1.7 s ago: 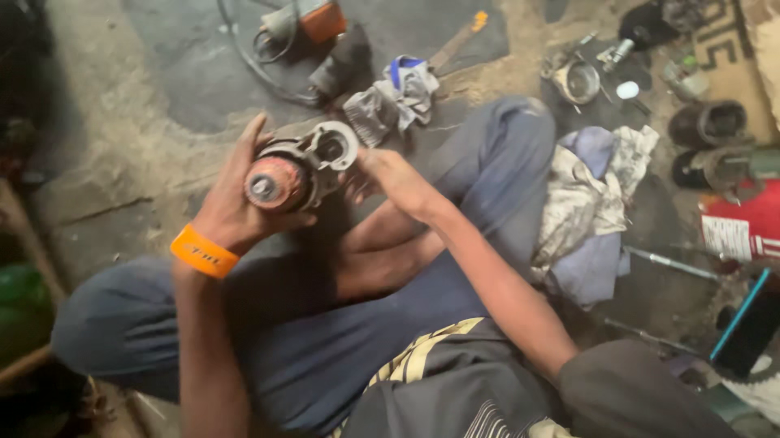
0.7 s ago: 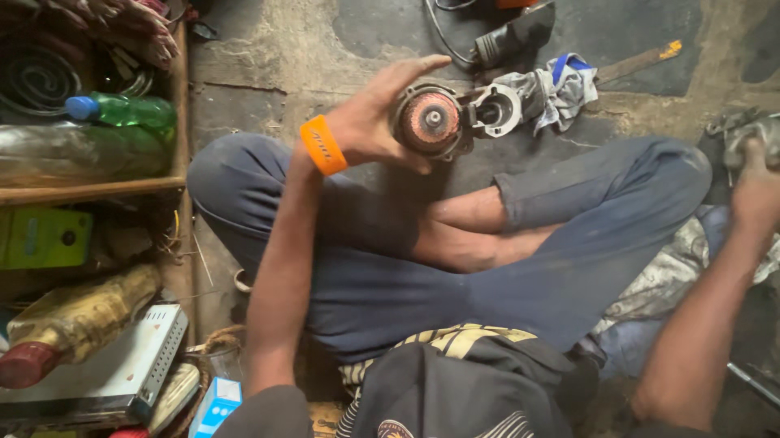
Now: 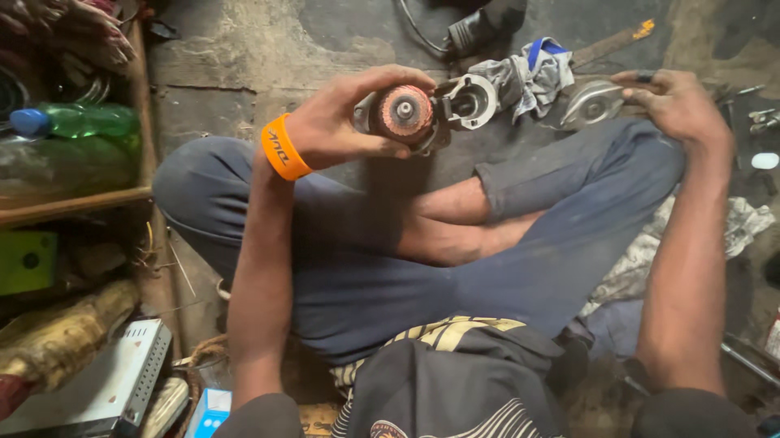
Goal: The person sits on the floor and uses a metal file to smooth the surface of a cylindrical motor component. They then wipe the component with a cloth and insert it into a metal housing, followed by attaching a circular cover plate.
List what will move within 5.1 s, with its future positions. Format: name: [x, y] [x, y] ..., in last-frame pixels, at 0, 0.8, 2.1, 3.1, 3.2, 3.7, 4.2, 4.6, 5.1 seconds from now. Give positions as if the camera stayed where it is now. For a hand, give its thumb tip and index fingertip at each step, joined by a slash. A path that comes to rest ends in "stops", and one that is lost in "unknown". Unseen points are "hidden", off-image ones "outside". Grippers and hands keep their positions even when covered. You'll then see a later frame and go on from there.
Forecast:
copper-wound armature in silver drive housing: [422, 113] [418, 114] [374, 128] [359, 161] [366, 150] [428, 93] stops
black motor housing with brush holder: outside outside outside outside outside [570, 209] [501, 310] [488, 268] [520, 114]
left hand: [406, 163]/[428, 82] [420, 159]/[422, 72] [409, 165]/[431, 81] [397, 174]/[419, 84] [405, 171]/[429, 75] [465, 302]/[453, 229] [462, 371]/[503, 281] [454, 287]/[465, 247] [431, 189]/[397, 94]
right hand: [625, 92]/[621, 82] [639, 142]/[652, 128] [481, 148]/[501, 94] outside outside [566, 227]/[601, 192] [530, 285]/[497, 230] [506, 309]/[481, 229] [498, 178]/[560, 63]

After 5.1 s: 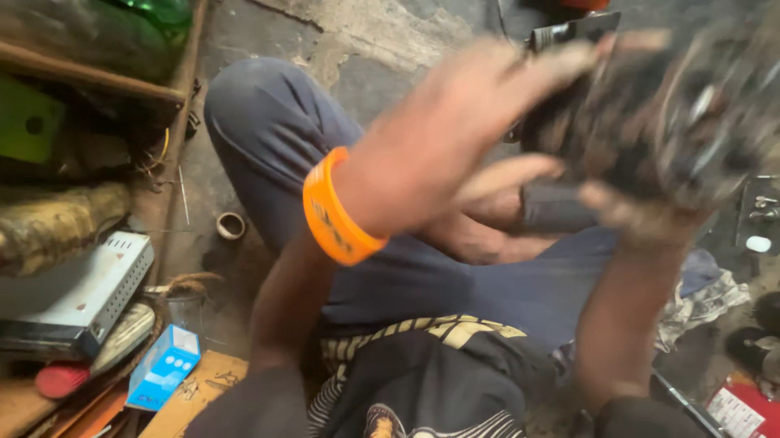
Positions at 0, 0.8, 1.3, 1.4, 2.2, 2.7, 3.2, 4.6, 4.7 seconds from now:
copper-wound armature in silver drive housing: [480, 93] [480, 93] [480, 93] [480, 93] [480, 93] [480, 93] [480, 93] [594, 149] [585, 157]
black motor housing with brush holder: [640, 122] [525, 65] [506, 71] [503, 69] [500, 69] [521, 64] [548, 60] [656, 120] [650, 124]
left hand: [531, 171]/[553, 61] [494, 134]/[520, 15] [483, 133]/[513, 31] [485, 134]/[514, 31] [481, 134]/[508, 37] [517, 76]/[521, 21] [493, 154]/[528, 27] [542, 151]/[598, 89] [530, 143]/[585, 84]
right hand: [573, 184]/[688, 86] [508, 143]/[602, 15] [486, 146]/[561, 38] [485, 147]/[557, 41] [487, 148]/[555, 40] [484, 142]/[543, 53] [527, 153]/[585, 37] [579, 161]/[604, 127] [572, 159]/[600, 118]

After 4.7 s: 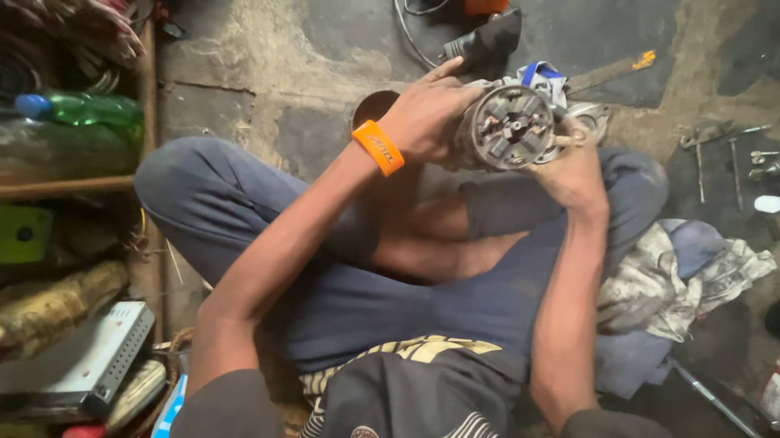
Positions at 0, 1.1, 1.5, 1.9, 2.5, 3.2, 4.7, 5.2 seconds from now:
copper-wound armature in silver drive housing: [546, 146] [534, 155] [534, 159] [521, 164] [503, 159] [499, 155] hidden [464, 140]
black motor housing with brush holder: [507, 128] [494, 146] [496, 148] [498, 139] [494, 128] [483, 144] [441, 134] [425, 109]
hollow dark metal cylinder: [379, 116] [379, 116] [379, 116] [379, 116] [397, 126] [299, 79] [290, 106] [290, 106]
left hand: [461, 151]/[489, 87] [452, 148]/[458, 126] [444, 162]/[454, 129] [449, 171]/[477, 115] [396, 177]/[431, 90] [330, 93]/[318, 37] [455, 175]/[435, 91] [435, 149]/[423, 75]
right hand: [505, 159]/[526, 112] [500, 174]/[517, 140] [500, 172]/[510, 133] [491, 167]/[502, 134] [493, 170]/[502, 134] [500, 164]/[501, 136] [439, 161]/[447, 122] [435, 153]/[448, 120]

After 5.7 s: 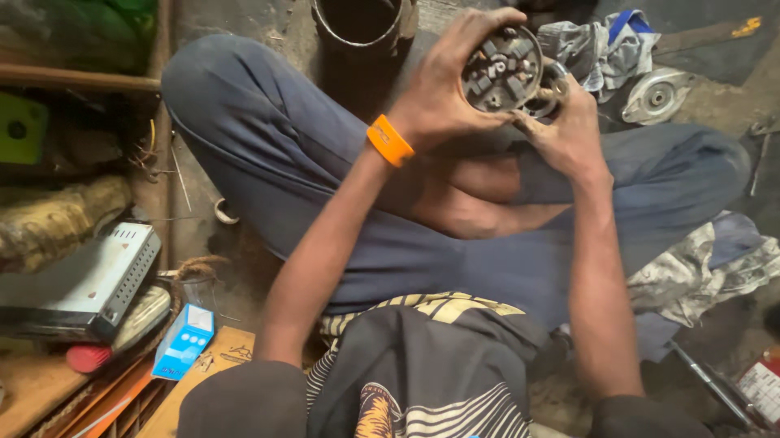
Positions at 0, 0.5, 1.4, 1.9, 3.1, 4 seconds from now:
black motor housing with brush holder: [501, 69] [501, 77] [500, 75] [495, 76] [499, 81] [489, 98]
left hand: [513, 115]/[517, 18] [510, 121]/[507, 26] [521, 120]/[510, 22] [503, 106]/[493, 22] [489, 94]/[491, 68] [462, 128]/[485, 92]
right hand: [503, 113]/[528, 67] [557, 107]/[597, 57] [530, 112]/[517, 76] [521, 119]/[517, 77] [516, 134]/[519, 95] [511, 141]/[504, 110]

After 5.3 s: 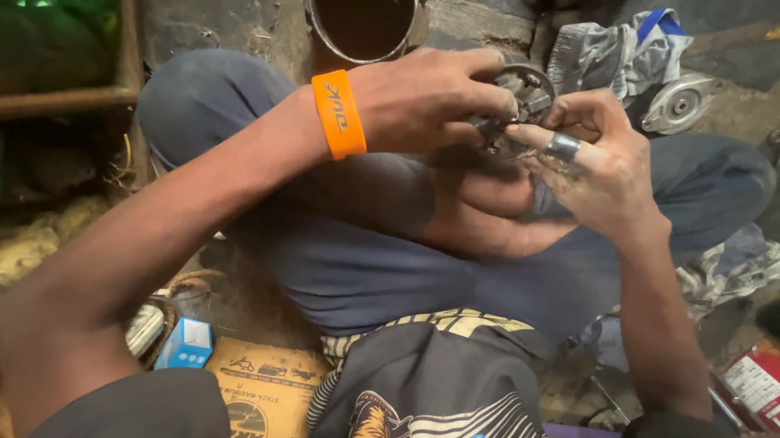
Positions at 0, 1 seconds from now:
left hand: [472, 146]/[506, 117] [489, 153]/[512, 129]
right hand: [525, 158]/[518, 127] [539, 162]/[538, 126]

